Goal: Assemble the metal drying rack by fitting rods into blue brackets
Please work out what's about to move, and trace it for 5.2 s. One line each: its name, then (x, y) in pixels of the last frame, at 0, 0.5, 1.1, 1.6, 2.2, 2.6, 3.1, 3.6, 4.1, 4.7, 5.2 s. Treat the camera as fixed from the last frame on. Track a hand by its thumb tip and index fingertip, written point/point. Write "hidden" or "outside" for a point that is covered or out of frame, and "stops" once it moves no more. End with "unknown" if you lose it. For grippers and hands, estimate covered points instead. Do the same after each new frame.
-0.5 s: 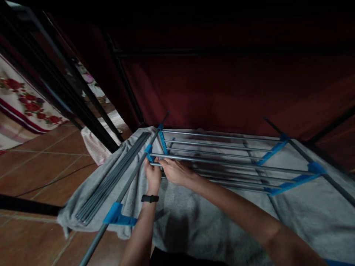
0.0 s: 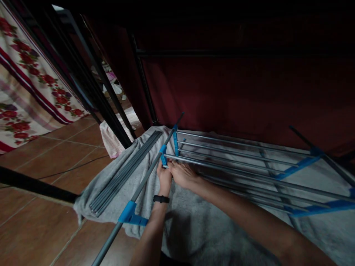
left hand: (171, 163)/(170, 163) (171, 163)/(169, 164) (170, 165)/(169, 167) (171, 166)/(168, 167) (171, 166)/(168, 167) (171, 166)/(169, 167) (171, 164)/(170, 167) (172, 162)/(171, 165) (167, 167)/(162, 157) (166, 158)/(167, 153) (164, 157)/(167, 157)
right hand: (172, 168)/(168, 167) (167, 168)/(169, 164) (167, 167)/(168, 164) (169, 166)/(168, 164) (170, 167)/(168, 164) (168, 168)/(168, 165) (172, 170)/(170, 163) (182, 172)/(181, 168) (186, 181)/(176, 175) (188, 165)/(182, 159) (188, 164)/(182, 159)

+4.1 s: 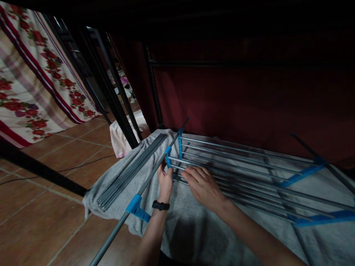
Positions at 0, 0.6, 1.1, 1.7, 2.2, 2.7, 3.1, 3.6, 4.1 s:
left hand: (172, 167)/(167, 158) (171, 158)/(172, 154) stops
right hand: (189, 180)/(180, 174) (191, 166)/(186, 160) (191, 166)/(186, 160) (189, 165)/(186, 161) (190, 164)/(187, 161) (190, 164)/(186, 161) (190, 164)/(186, 161) (189, 163)/(187, 164) (186, 166)/(185, 157)

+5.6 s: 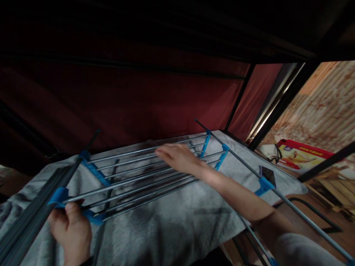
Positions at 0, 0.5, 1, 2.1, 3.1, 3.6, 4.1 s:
right hand: (156, 154)/(156, 156) (227, 136)/(225, 142) (217, 140)/(213, 143) (219, 142)/(216, 148) (167, 151)/(160, 149) (141, 154)/(136, 151) (136, 157)/(138, 157)

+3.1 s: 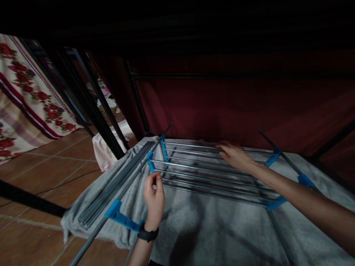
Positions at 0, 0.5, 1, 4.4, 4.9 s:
left hand: (159, 176)/(161, 174) (176, 117)/(175, 117) (168, 133)/(166, 138) (170, 139)/(171, 138) (173, 135)/(171, 137)
right hand: (221, 152)/(215, 148) (198, 147)/(194, 144) (193, 148)/(194, 149) (274, 138)/(274, 150) (275, 141)/(271, 150)

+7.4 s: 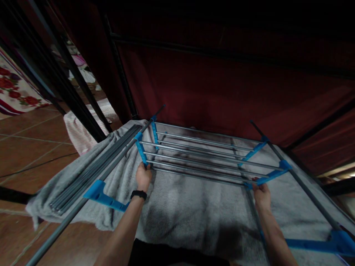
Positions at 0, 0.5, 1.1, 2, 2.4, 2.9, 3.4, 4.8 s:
left hand: (148, 166)/(149, 165) (151, 163)/(151, 162) (151, 165)/(150, 164) (150, 165)/(150, 163) (150, 165)/(150, 163) (150, 166)/(150, 163) (150, 165)/(147, 161) (191, 151)/(192, 147)
right hand: (253, 183)/(254, 181) (252, 180)/(253, 178) (249, 181)/(251, 180) (237, 169)/(233, 160) (220, 159)/(218, 152) (218, 160)/(216, 155) (219, 156)/(216, 151) unknown

